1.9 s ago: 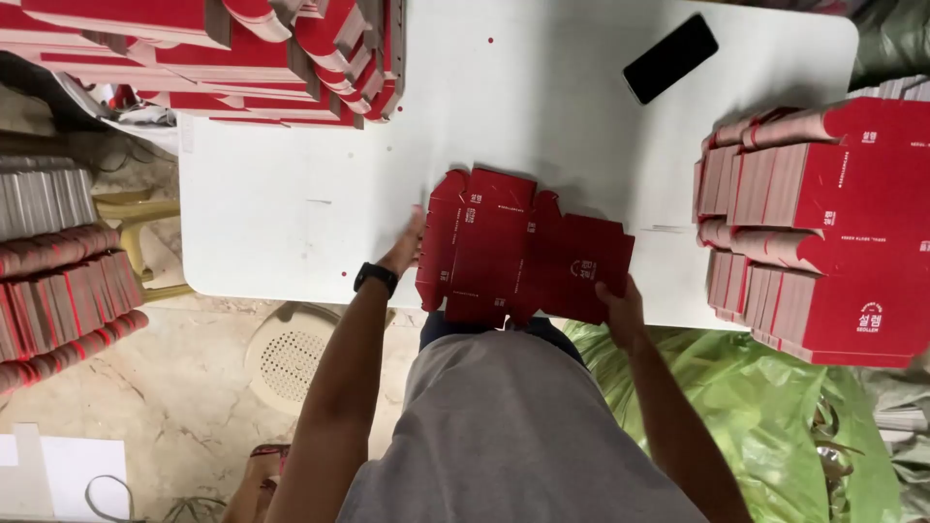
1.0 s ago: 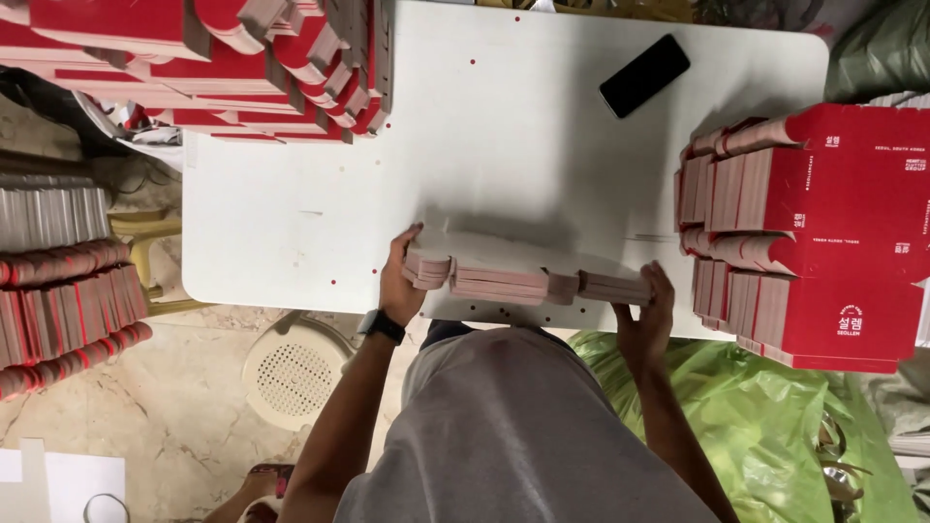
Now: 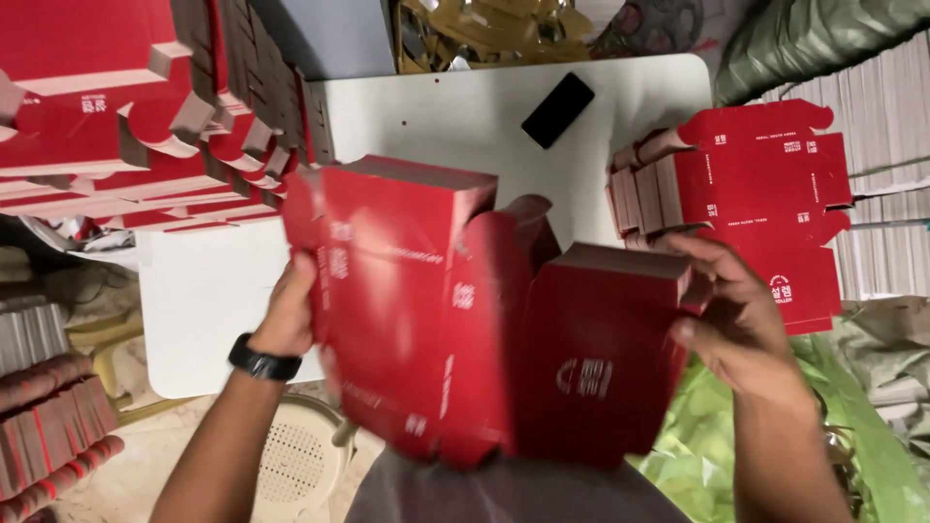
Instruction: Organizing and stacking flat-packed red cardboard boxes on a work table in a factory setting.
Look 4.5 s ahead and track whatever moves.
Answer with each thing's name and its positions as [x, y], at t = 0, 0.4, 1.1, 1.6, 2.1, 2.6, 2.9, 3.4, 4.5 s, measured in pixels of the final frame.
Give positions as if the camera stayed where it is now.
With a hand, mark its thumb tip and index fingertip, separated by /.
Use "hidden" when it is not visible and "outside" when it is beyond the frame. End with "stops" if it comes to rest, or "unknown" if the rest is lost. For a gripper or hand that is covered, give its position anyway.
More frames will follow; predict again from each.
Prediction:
bundle of flat red cardboard boxes: [487, 327] [485, 352] [484, 377] [528, 440] [566, 440] [630, 479] [690, 481] [707, 460] [698, 469]
left hand: [303, 255]/[336, 228] [298, 297]/[358, 289] [329, 329]/[254, 299] [584, 422]/[503, 350] [522, 475]/[458, 367] outside/[507, 405] outside/[556, 419] outside/[600, 415] outside/[600, 424]
right hand: [673, 328]/[668, 244] [619, 269]/[596, 235] [553, 281]/[570, 313] [535, 342]/[619, 350] [698, 487]/[606, 366] [748, 477]/[655, 384] [827, 488]/[707, 400] [741, 376]/[762, 366] [741, 411]/[769, 385]

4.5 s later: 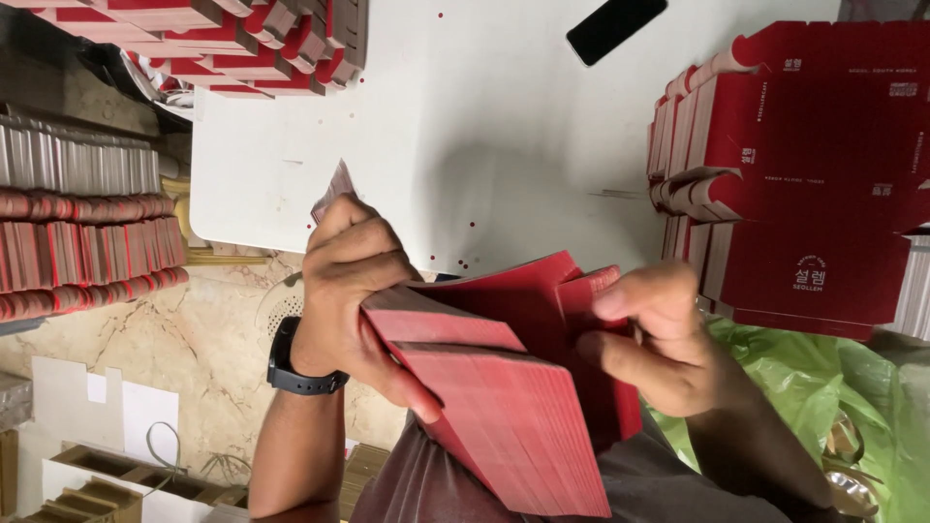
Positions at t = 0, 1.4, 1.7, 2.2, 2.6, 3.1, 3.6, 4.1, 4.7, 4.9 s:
bundle of flat red cardboard boxes: [494, 370] [235, 377] [230, 390] [186, 406] [151, 405] [142, 402] [184, 405] [267, 395] [374, 399] [392, 408]
left hand: [432, 437]/[415, 299] [171, 402]/[213, 286] [146, 409]/[213, 299] [121, 430]/[177, 314] [88, 435]/[130, 319] [106, 440]/[122, 323] [124, 441]/[162, 320] [190, 422]/[242, 303] [326, 439]/[395, 269] [348, 450]/[394, 268]
right hand: [593, 343]/[610, 310] [279, 469]/[327, 385] [281, 478]/[335, 404] [211, 506]/[275, 417] [194, 477]/[214, 401] [157, 497]/[208, 390] [224, 484]/[256, 399] [333, 421]/[332, 393] [399, 503]/[445, 398] [436, 489]/[467, 392]

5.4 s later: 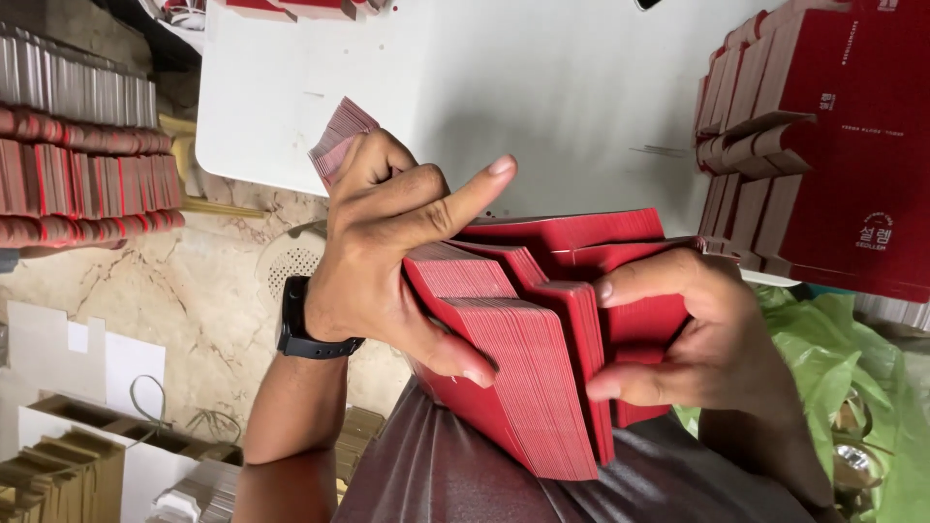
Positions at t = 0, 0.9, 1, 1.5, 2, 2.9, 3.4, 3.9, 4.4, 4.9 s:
bundle of flat red cardboard boxes: [530, 327] [511, 313] [505, 310] [497, 292] [523, 286] [600, 306] [608, 311] [587, 298] [500, 221] [370, 136]
bundle of flat red cardboard boxes: hidden hidden hidden hidden hidden hidden hidden hidden [240, 297] [76, 331]
left hand: [481, 394]/[497, 168] [435, 359]/[475, 125] [418, 342]/[459, 118] [403, 316]/[450, 85] [458, 313]/[484, 68] [645, 349]/[666, 99] [647, 372]/[722, 130] [596, 319]/[635, 158] [246, 355]/[184, 277] [94, 367]/[39, 343]
right hand: [596, 392]/[612, 290] [521, 376]/[557, 284] [516, 352]/[556, 267] [465, 359]/[508, 255] [546, 305]/[578, 234] [736, 360]/[746, 243] [765, 294]/[772, 275] [659, 299]/[660, 229] [464, 197]/[473, 144] [391, 120]/[404, 105]

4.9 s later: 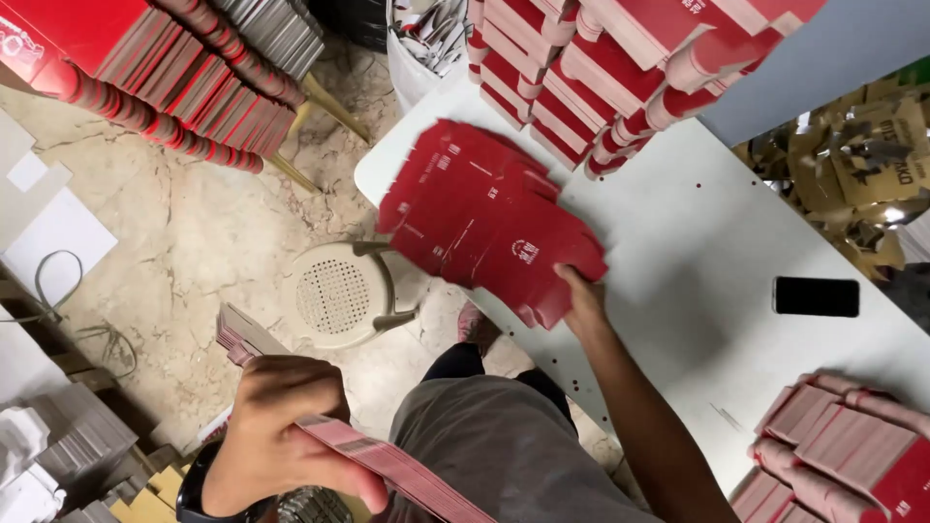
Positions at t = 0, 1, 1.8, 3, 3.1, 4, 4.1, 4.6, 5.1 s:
bundle of flat red cardboard boxes: [487, 221] [446, 178] stops
bundle of flat red cardboard boxes: [356, 443] outside outside outside outside outside outside outside outside
left hand: [376, 510]/[306, 428] outside outside outside outside outside outside outside [694, 304]/[698, 314]
right hand: [555, 265]/[566, 254] outside outside outside outside outside outside outside outside

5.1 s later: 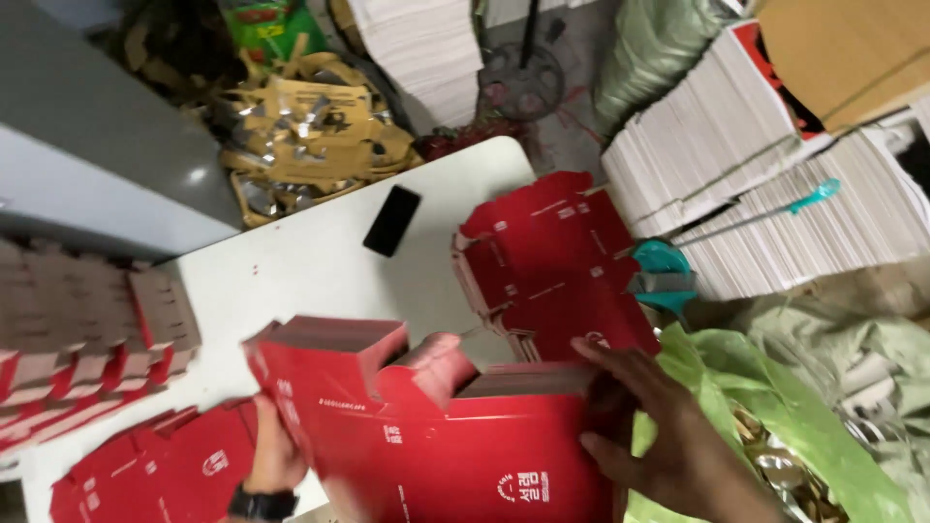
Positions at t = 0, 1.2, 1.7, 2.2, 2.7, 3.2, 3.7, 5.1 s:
bundle of flat red cardboard boxes: [443, 429] outside outside outside outside outside outside outside
left hand: [257, 393]/[308, 363] outside outside outside outside outside outside/[347, 517] outside
right hand: [588, 437]/[577, 343] [303, 482]/[341, 492] outside outside outside outside/[462, 477] [542, 456]/[505, 409] outside

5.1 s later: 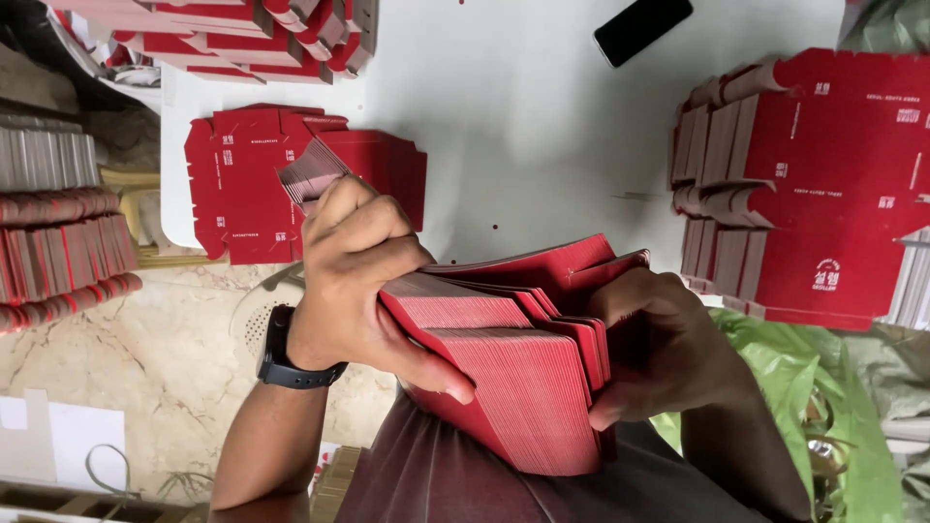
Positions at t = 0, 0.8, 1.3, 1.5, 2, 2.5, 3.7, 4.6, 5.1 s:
bundle of flat red cardboard boxes: [501, 356] [411, 360] [409, 361] [419, 361] [503, 371] [592, 401] [682, 416] [618, 393] [620, 388]
left hand: [471, 411]/[416, 280] [368, 408]/[335, 276] [362, 418]/[332, 280] [380, 414]/[341, 278] [471, 428]/[427, 285] [577, 485]/[521, 327] [683, 476]/[661, 302] [597, 441]/[584, 260] [611, 430]/[582, 253]
right hand: [604, 420]/[596, 330] [484, 450]/[482, 347] [480, 436]/[481, 351] [507, 372]/[559, 280] [569, 456]/[570, 355] [651, 397]/[688, 343] [751, 464]/[746, 347] [683, 462]/[686, 353] [684, 361]/[672, 360]

